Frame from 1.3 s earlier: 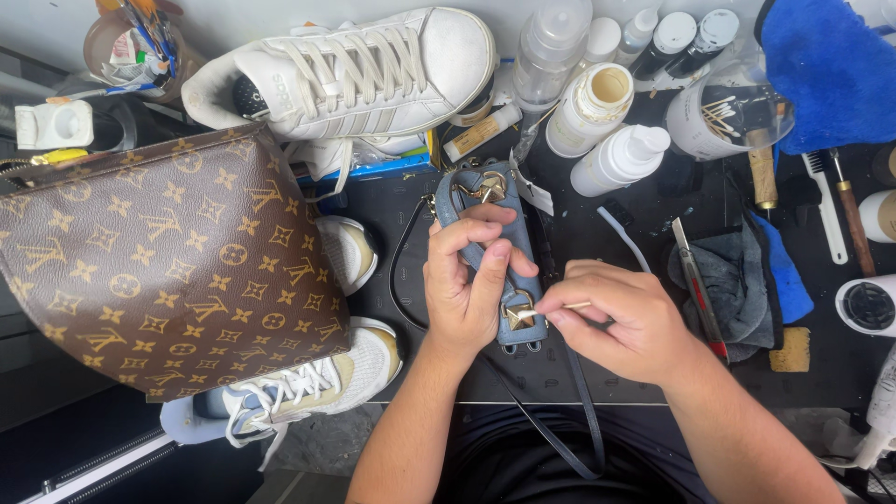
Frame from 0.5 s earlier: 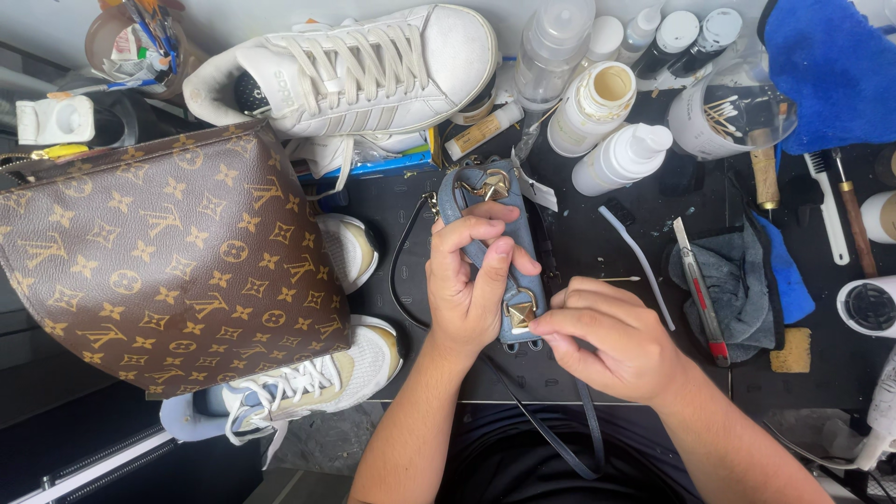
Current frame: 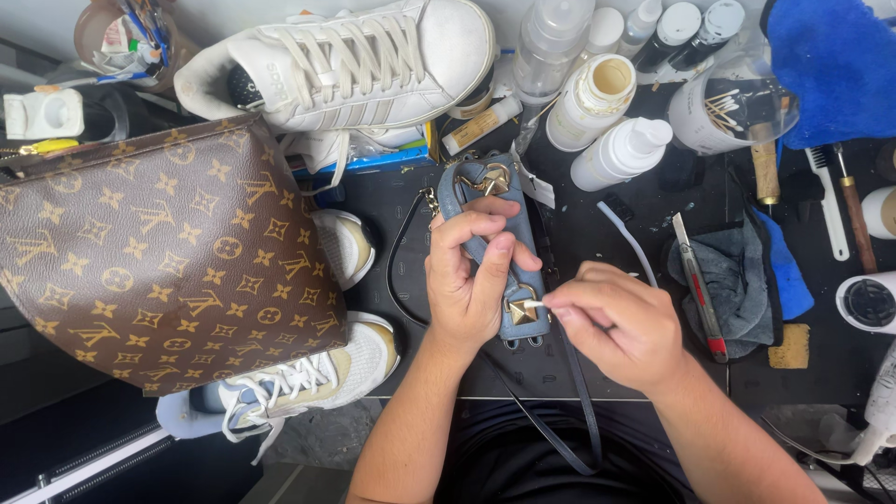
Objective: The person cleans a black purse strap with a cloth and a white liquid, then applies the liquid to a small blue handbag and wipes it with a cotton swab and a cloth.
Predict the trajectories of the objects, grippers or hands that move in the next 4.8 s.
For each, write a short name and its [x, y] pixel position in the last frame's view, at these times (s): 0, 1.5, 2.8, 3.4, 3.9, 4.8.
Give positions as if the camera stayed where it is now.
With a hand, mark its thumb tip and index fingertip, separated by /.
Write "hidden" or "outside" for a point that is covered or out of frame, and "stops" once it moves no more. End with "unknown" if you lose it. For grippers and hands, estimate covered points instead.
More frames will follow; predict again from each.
small blue handbag: [493, 241] [482, 269] [487, 262] [498, 208] [502, 213] [494, 218]
black purse strap with gold chain: [557, 442] [557, 442] [561, 429] [544, 385] [553, 388] [553, 399]
left hand: [504, 240]/[495, 223] [471, 333]/[448, 298] [452, 240]/[443, 224] [436, 265]/[430, 232] [453, 301]/[440, 301] [467, 295]/[468, 273]
right hand: [557, 307]/[553, 296] [572, 279]/[576, 246] [513, 356]/[503, 329] [561, 289]/[557, 262] [554, 274]/[556, 257] [537, 275]/[536, 253]

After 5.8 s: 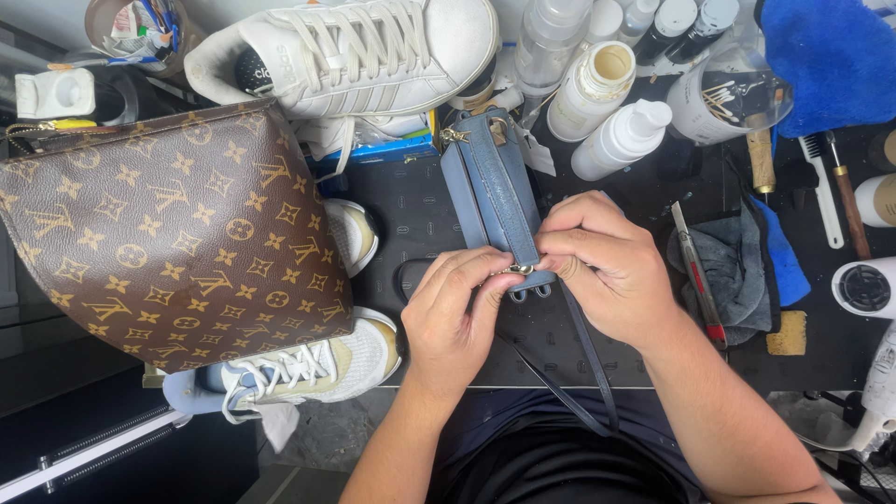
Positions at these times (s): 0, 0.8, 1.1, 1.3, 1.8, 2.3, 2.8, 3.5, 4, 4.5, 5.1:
small blue handbag: [493, 200] [494, 196] [477, 199] [469, 202] [473, 223] [532, 308] [748, 224] [567, 286] [557, 299] [592, 255] [636, 286]
black purse strap with gold chain: [553, 385] [556, 383] [556, 386] [556, 386] [559, 397] [598, 399] [634, 400] [737, 66] [724, 122] [799, 114] [804, 99]
left hand: [522, 274]/[503, 256] [500, 274]/[475, 241] [522, 306]/[452, 225] [516, 293]/[436, 224] [418, 288]/[406, 256] [483, 241]/[437, 168] [503, 273]/[511, 260] [356, 183]/[372, 177] [512, 302]/[485, 266] [522, 307]/[481, 232] [596, 368]/[536, 265]
right hand: [535, 261]/[536, 251] [534, 261]/[539, 238] [536, 279]/[533, 226] [529, 282]/[520, 228] [548, 245]/[523, 204] [607, 321]/[571, 243] [788, 308]/[751, 219] [628, 324]/[594, 264] [607, 335]/[575, 276] [624, 328]/[616, 253] [627, 355]/[596, 295]

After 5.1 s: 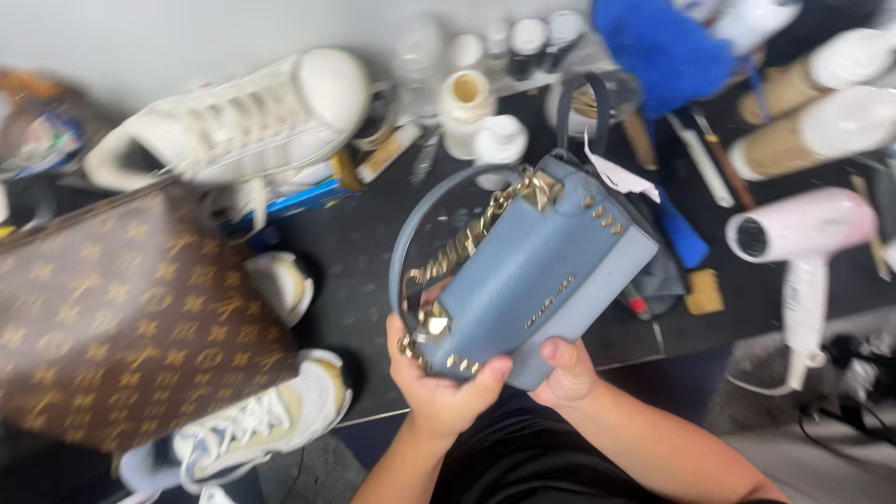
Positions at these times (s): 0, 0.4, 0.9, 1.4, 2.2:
small blue handbag: [532, 280] [655, 283] outside outside outside
black purse strap with gold chain: [581, 98] [848, 69] outside outside outside
left hand: [506, 362]/[436, 288] [630, 387]/[564, 284] outside outside outside
right hand: [550, 343]/[514, 297] [648, 344]/[623, 284] [854, 323]/outside [784, 377]/[802, 341] [753, 358]/[789, 329]

